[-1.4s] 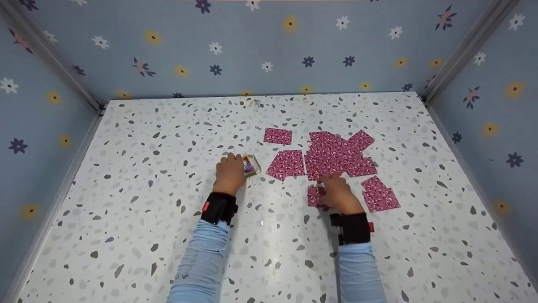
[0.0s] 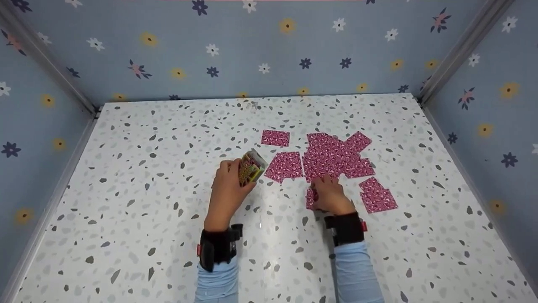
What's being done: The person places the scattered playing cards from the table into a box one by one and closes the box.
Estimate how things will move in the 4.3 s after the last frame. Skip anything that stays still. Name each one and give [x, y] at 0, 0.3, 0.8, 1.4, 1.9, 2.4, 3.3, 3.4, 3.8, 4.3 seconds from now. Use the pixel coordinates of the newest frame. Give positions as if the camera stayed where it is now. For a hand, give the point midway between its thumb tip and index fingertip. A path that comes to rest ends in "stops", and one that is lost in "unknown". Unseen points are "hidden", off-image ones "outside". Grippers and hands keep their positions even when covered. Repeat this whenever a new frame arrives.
holographic card box: [250, 168] [261, 172] [268, 173] [275, 175] [278, 177] [278, 176] [278, 177] [279, 177] [283, 179] [285, 179]
pink patterned playing card: [314, 199] [313, 198] [312, 191] [319, 184] [321, 167] [303, 164] [298, 169] stops
left hand: [243, 168] [253, 171] [260, 173] [267, 174] [267, 175] [269, 172] [273, 172] [274, 172] [278, 173] [278, 174]
right hand: [306, 194] [304, 193] [304, 181] [311, 161] [328, 153] [310, 152] [303, 157] [303, 157] [298, 159] [295, 161]

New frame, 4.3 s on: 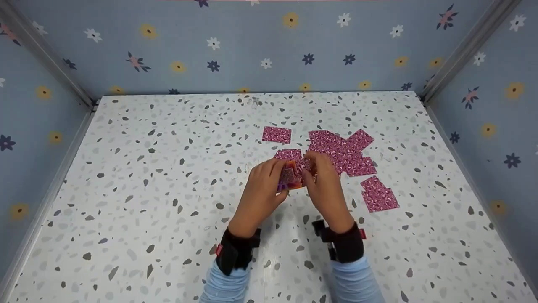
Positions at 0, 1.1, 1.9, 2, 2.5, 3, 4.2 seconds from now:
pink patterned playing card: [376, 188] [376, 188] [376, 188] [376, 188] [375, 188] [376, 188] [372, 176]
pink patterned playing card: [382, 200] [382, 200] [382, 200] [382, 200] [382, 200] [370, 202] [374, 202]
right hand: [298, 159] [324, 157] [375, 181] [377, 183] [376, 189] [376, 191] [373, 165]

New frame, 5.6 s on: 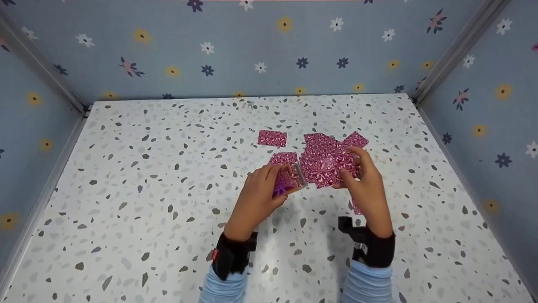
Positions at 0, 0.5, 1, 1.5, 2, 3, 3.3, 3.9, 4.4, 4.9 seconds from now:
pink patterned playing card: [335, 169] [319, 170] [314, 171] [310, 174] [307, 176] [303, 178] hidden hidden hidden hidden
pink patterned playing card: [357, 207] [357, 207] [357, 207] [357, 207] [357, 207] [357, 207] [357, 207] [357, 207] [357, 207] [373, 204]
right hand: [338, 155] [325, 156] [321, 156] [313, 159] [305, 162] [297, 166] [320, 161] [350, 177] [367, 189] [367, 197]

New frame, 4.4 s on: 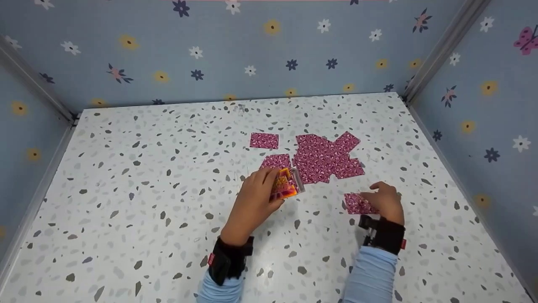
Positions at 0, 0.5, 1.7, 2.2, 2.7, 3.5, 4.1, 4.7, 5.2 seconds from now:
pink patterned playing card: [361, 204] [358, 204] [344, 206] [340, 197] [331, 189] [318, 172] [306, 169] [297, 174] [295, 173]
right hand: [360, 188] [360, 197] [345, 199] [338, 187] [325, 177] [318, 159] [310, 156] [307, 162] [302, 159]

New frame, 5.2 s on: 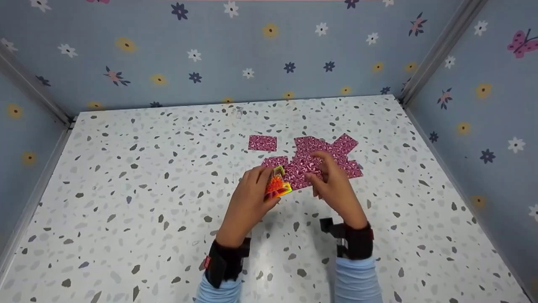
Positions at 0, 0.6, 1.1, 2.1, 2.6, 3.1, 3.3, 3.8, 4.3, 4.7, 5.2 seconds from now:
pink patterned playing card: hidden hidden hidden [307, 160] [308, 160] [306, 158] [305, 158] [305, 157] [306, 149] stops
right hand: [301, 161] [287, 165] [287, 164] [304, 164] [305, 156] [300, 155] [300, 155] [300, 160] [305, 159] [299, 158] [300, 157]

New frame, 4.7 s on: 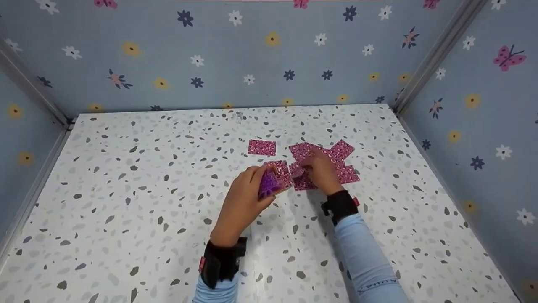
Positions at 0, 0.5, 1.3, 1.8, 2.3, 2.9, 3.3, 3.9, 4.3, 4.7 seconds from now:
pink patterned playing card: [304, 153] [305, 153] [301, 148] [310, 149] [307, 158] [297, 172] [296, 170] [297, 168] [294, 168] [290, 165]
right hand: [298, 162] [299, 161] [297, 151] [307, 140] [307, 145] [301, 152] [298, 153] [298, 154] [298, 154] [290, 153]

